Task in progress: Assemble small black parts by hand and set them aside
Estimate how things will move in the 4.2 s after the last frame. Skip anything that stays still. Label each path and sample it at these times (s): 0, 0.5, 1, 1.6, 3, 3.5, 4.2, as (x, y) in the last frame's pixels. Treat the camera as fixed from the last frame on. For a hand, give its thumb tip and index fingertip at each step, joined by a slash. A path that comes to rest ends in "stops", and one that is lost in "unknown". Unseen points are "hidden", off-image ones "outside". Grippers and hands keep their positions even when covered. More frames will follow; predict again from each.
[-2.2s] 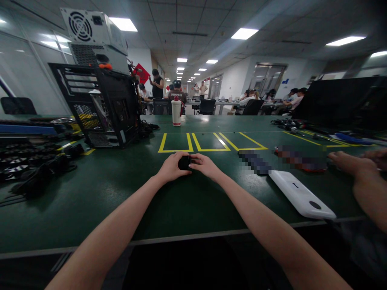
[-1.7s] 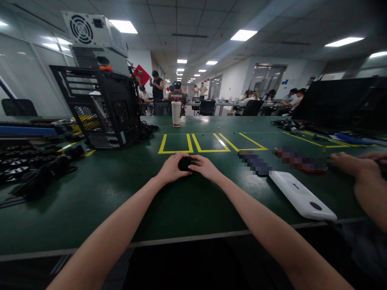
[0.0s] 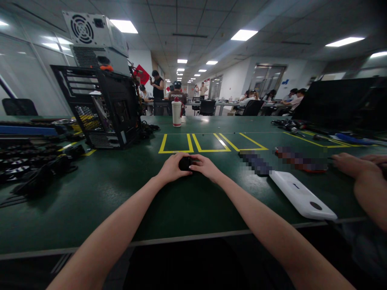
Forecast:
black plastic mouse body: (184, 164) (184, 164) (184, 163) (184, 164) (180, 163) (182, 168) (162, 228)
small black plastic cover piece: (189, 163) (189, 162) (189, 162) (189, 162) (193, 165) (199, 166) (180, 221)
left hand: (191, 173)/(190, 156) (191, 173)/(190, 156) (191, 173)/(190, 156) (191, 173)/(190, 156) (189, 169)/(185, 156) (189, 171)/(188, 160) (168, 240)/(174, 206)
right hand: (190, 168)/(189, 158) (191, 167)/(190, 157) (191, 166)/(191, 158) (191, 168)/(190, 157) (192, 170)/(191, 163) (200, 169)/(199, 165) (187, 222)/(177, 219)

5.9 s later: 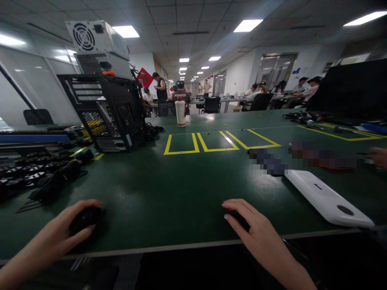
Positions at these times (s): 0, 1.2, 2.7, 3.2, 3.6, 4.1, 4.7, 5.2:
small black plastic cover piece: (238, 218) (189, 164) (194, 166) stops
right hand: (228, 216)/(221, 208) (193, 169)/(189, 161) (195, 169)/(193, 161) (196, 171)/(194, 161) (195, 168)/(194, 161) stops

